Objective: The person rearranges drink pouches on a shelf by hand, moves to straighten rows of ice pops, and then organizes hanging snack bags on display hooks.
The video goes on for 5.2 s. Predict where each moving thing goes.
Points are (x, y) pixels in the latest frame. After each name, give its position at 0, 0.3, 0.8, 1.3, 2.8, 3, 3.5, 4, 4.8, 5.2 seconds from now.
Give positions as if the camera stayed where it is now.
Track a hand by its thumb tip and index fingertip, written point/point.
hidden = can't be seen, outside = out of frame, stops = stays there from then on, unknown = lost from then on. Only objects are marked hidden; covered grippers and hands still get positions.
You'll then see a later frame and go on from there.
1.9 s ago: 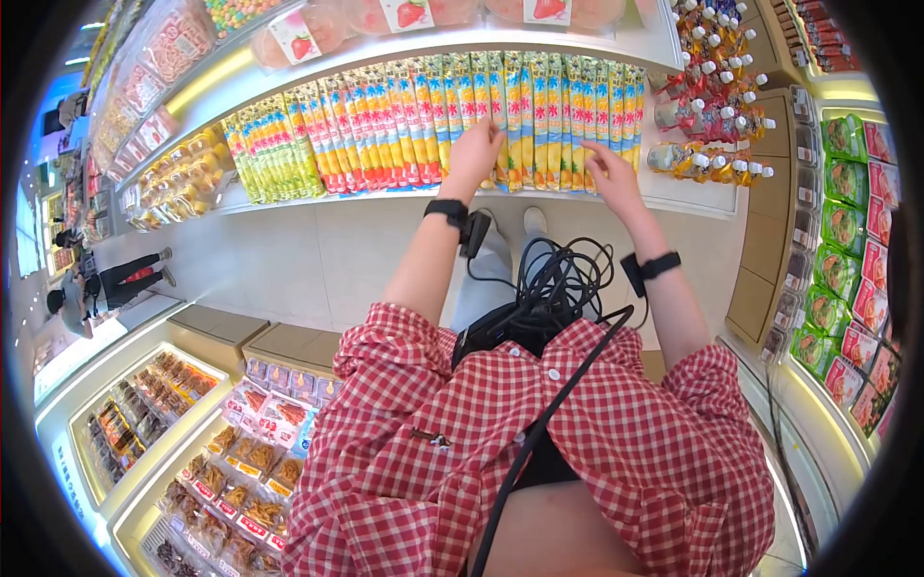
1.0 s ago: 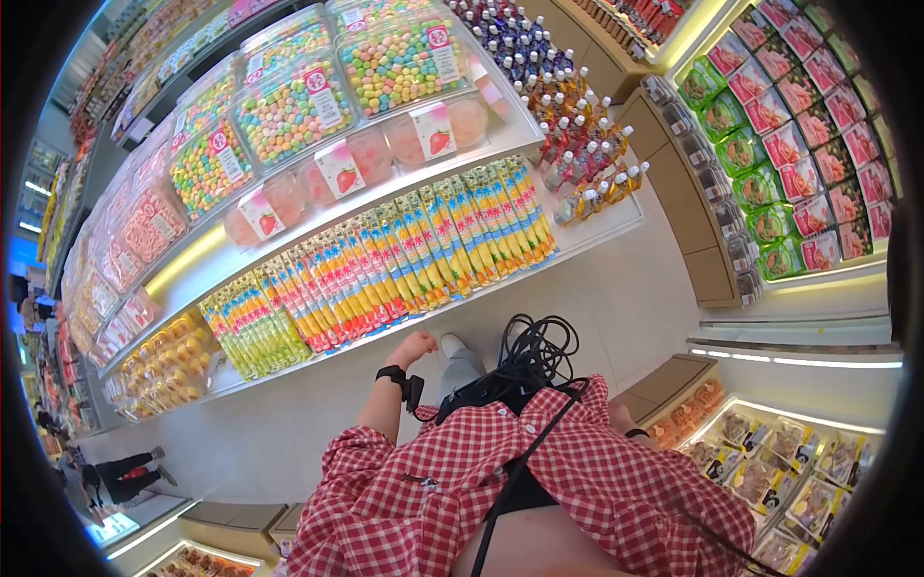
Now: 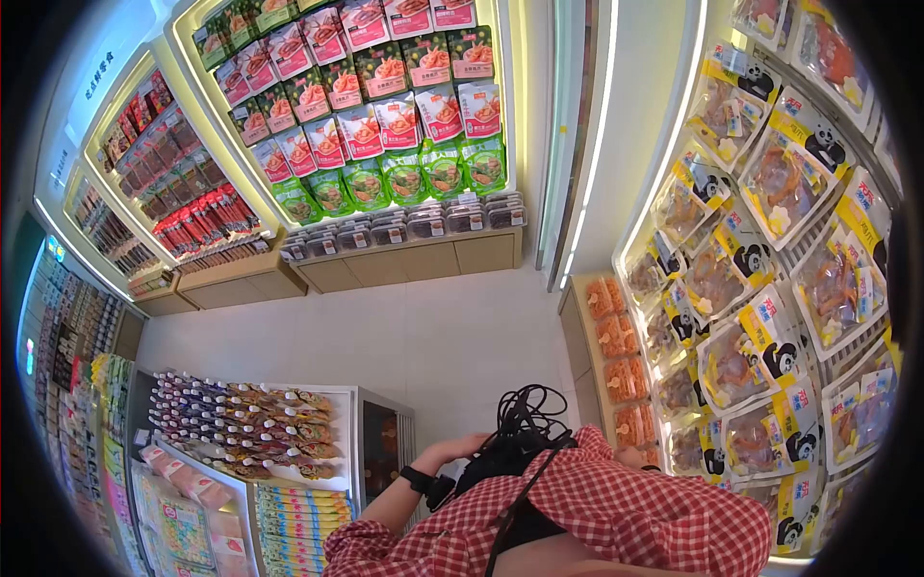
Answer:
white and pink snack pouch: (439, 113) (439, 113) (439, 113) (439, 113) (434, 106) (434, 106) (430, 105) (428, 97) (436, 86) (436, 86)
left hand: (495, 441)/(501, 441) (465, 373)/(471, 378) (423, 197)/(419, 192) (423, 102)/(412, 95) (428, 95)/(429, 95) (429, 97)/(429, 97) (427, 102)/(428, 98) (425, 100)/(424, 99) (416, 107)/(413, 100) (428, 102)/(427, 96)
right hand: (616, 455)/(614, 456) (582, 406)/(586, 407) (560, 282)/(559, 285) (472, 108)/(473, 105) (436, 96)/(437, 92) (441, 97)/(443, 93) (440, 99)/(441, 92) (445, 96)/(445, 92) (484, 95)/(485, 77) (477, 94)/(484, 81)

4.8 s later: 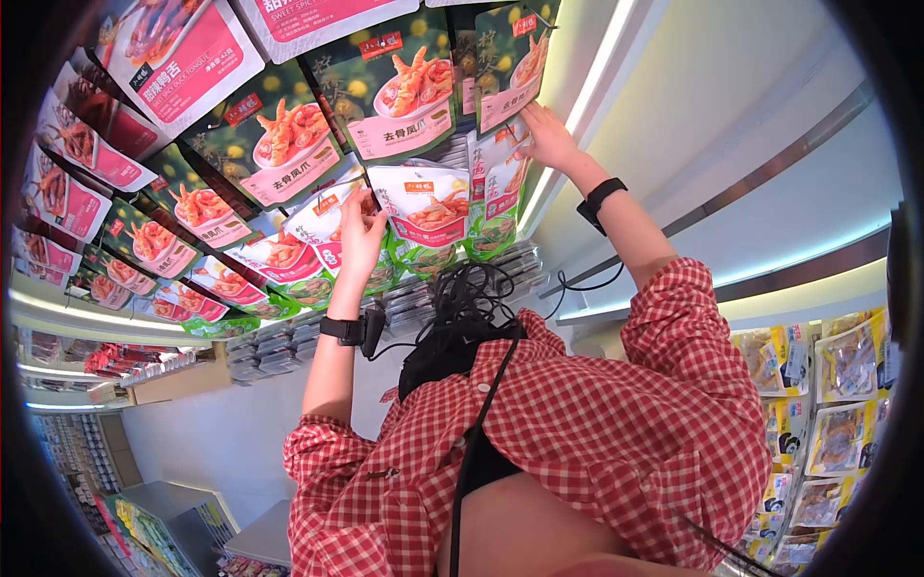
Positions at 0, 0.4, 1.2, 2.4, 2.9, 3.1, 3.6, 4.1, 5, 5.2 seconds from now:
white and pink snack pouch: (500, 170) (499, 175) (499, 169) (503, 179) (503, 178) (507, 181) (504, 180) (508, 177) (561, 187) (561, 187)
dark green chicken feet bag: (514, 63) (506, 64) (503, 66) (505, 66) (512, 71) (508, 70) (531, 62) stops
left hand: (383, 216)/(368, 193) (419, 225)/(412, 203) (454, 227)/(451, 213) (454, 259)/(451, 248) (474, 201)/(475, 191) (502, 179)/(494, 157) (485, 76)/(473, 73) (475, 109)/(445, 89) (531, 162)/(525, 143) (542, 134)/(536, 114)
right hand: (521, 151)/(520, 107) (508, 154)/(517, 114) (513, 143)/(516, 120) (517, 154)/(520, 124) (514, 154)/(520, 124) (514, 158)/(522, 129) (509, 161)/(515, 129) (508, 155)/(510, 132) (574, 97)/(567, 83) (568, 6)/outside

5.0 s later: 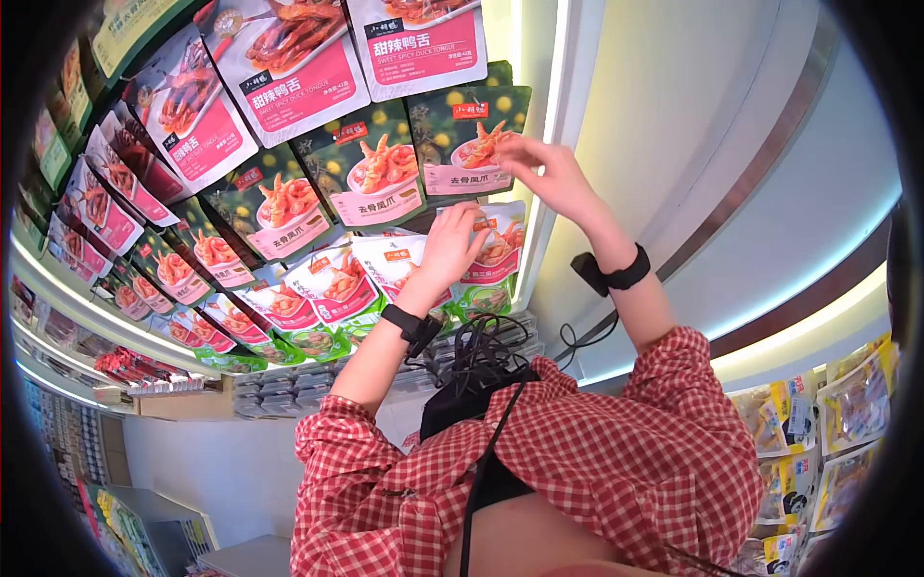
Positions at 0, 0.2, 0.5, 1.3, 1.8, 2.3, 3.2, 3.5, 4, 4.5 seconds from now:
dark green chicken feet bag: (469, 140) (469, 140) (465, 134) (475, 148) (482, 153) stops
left hand: (486, 232)/(481, 215) (488, 206)/(482, 187) (488, 186)/(480, 166) (485, 188)/(478, 172) (491, 209)/(484, 194) (300, 185)/(289, 177) (326, 171)/(332, 169) (332, 176)/(332, 173) (336, 176)/(338, 178) (343, 198)/(335, 203)
right hand: (510, 168)/(506, 156) (499, 81)/(491, 59) (492, 105)/(494, 63) (479, 107)/(481, 79) (491, 116)/(489, 88) (393, 188)/(404, 126) (379, 167)/(403, 149) (375, 177)/(386, 161) (381, 175)/(380, 161) (385, 176)/(384, 165)

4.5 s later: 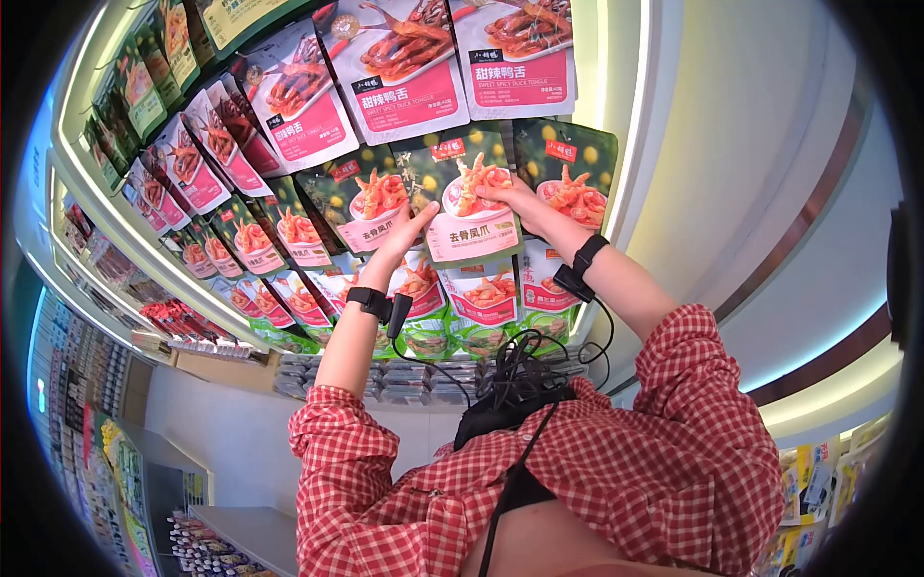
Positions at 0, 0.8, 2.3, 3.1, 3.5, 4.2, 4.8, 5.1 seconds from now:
dark green chicken feet bag: (362, 201) (362, 201) (366, 197) (370, 196) (362, 211) (342, 219) (358, 211) (358, 214)
left hand: (436, 203)/(424, 205) (437, 233)/(428, 226) (345, 198)/(327, 182) (353, 199)/(347, 193) (356, 227)/(337, 209) (348, 252)/(325, 226) (355, 262)/(345, 249) (367, 278)/(359, 264)
right hand: (477, 190)/(475, 179) (481, 220)/(492, 202) (373, 202)/(407, 181) (380, 198)/(408, 180) (377, 210)/(394, 191) (380, 231)/(393, 209) (408, 244)/(421, 225) (428, 270)/(435, 252)

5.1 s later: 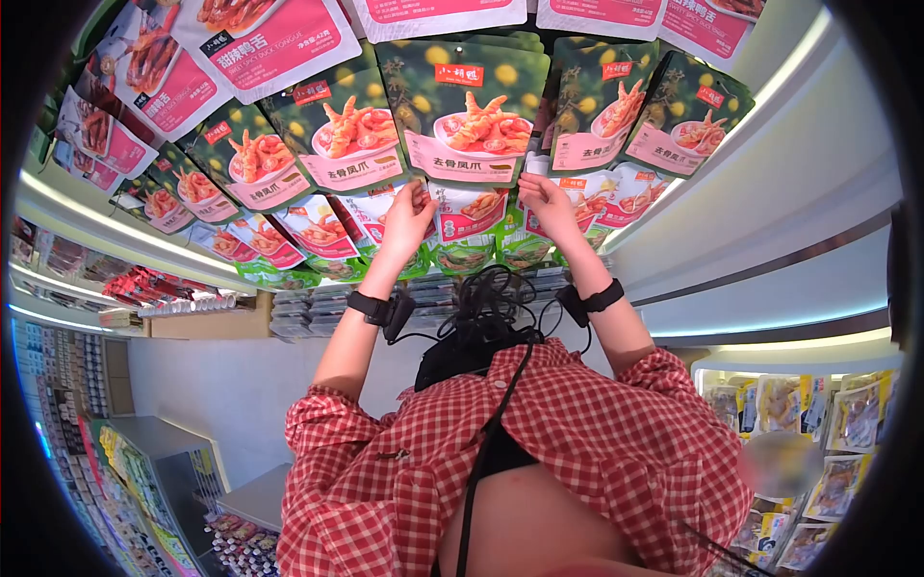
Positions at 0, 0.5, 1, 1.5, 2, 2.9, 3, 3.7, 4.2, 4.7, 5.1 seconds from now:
dark green chicken feet bag: (336, 130) (336, 130) (336, 130) (336, 130) (336, 130) (336, 130) (336, 130) (336, 130) (351, 132) (361, 127) (364, 118)
white and pink snack pouch: (372, 215) (372, 215) (372, 215) (372, 215) (372, 215) (372, 215) (372, 215) (372, 215) (372, 215) (381, 221) (384, 230)
left hand: (435, 202)/(419, 184) (451, 180)/(430, 155) (450, 169)/(433, 148) (445, 159)/(436, 140) unknown
right hand: (520, 193)/(523, 171) (488, 178)/(490, 162) (482, 171)/(483, 152) (482, 163)/(486, 146) (478, 168)/(483, 140) (483, 180)/(497, 155) (487, 179)/(499, 158) (513, 191)/(514, 172) (538, 225)/(535, 212) (520, 242)/(518, 232) (468, 235)/(465, 219)

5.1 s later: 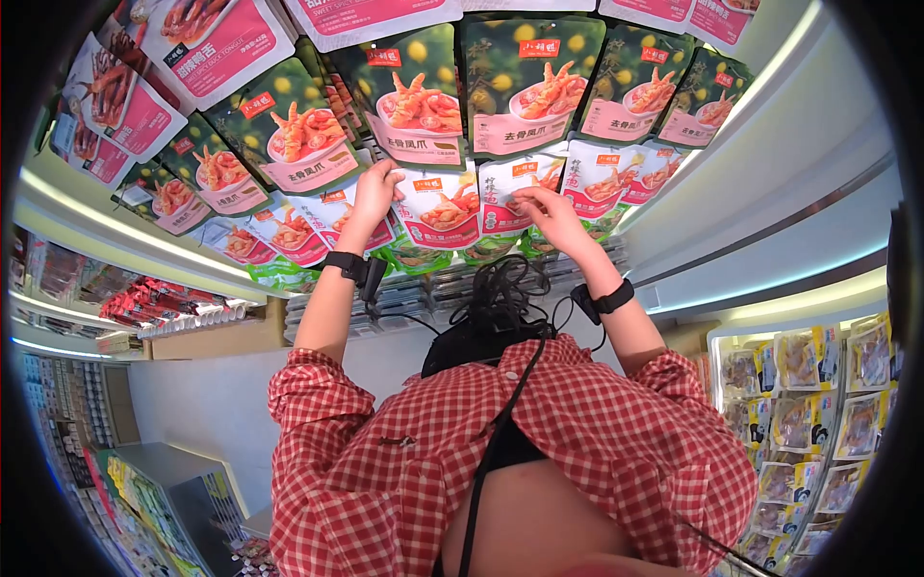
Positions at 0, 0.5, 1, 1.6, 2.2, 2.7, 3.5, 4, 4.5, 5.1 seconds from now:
dark green chicken feet bag: (289, 130) (289, 130) (289, 130) (289, 130) (289, 130) (289, 130) (289, 130) (298, 131) (297, 134) (281, 170)
left hand: (399, 173)/(400, 175) (386, 149)/(374, 133) (386, 145)/(384, 136) (385, 169)/(388, 174) (347, 339)/(340, 329) (363, 427)/(353, 421) (228, 240)/(219, 219) (259, 131)/(247, 125) (257, 131)/(263, 125) (239, 176)/(242, 158)
right hand: (523, 209)/(518, 194) (449, 182)/(438, 163) (451, 178)/(437, 160) (450, 179)/(444, 165) (607, 264)/(609, 257) (595, 296)/(593, 281) (313, 187)/(347, 125) (302, 119)/(349, 83) (298, 125)/(342, 97) (283, 168)/(336, 124)

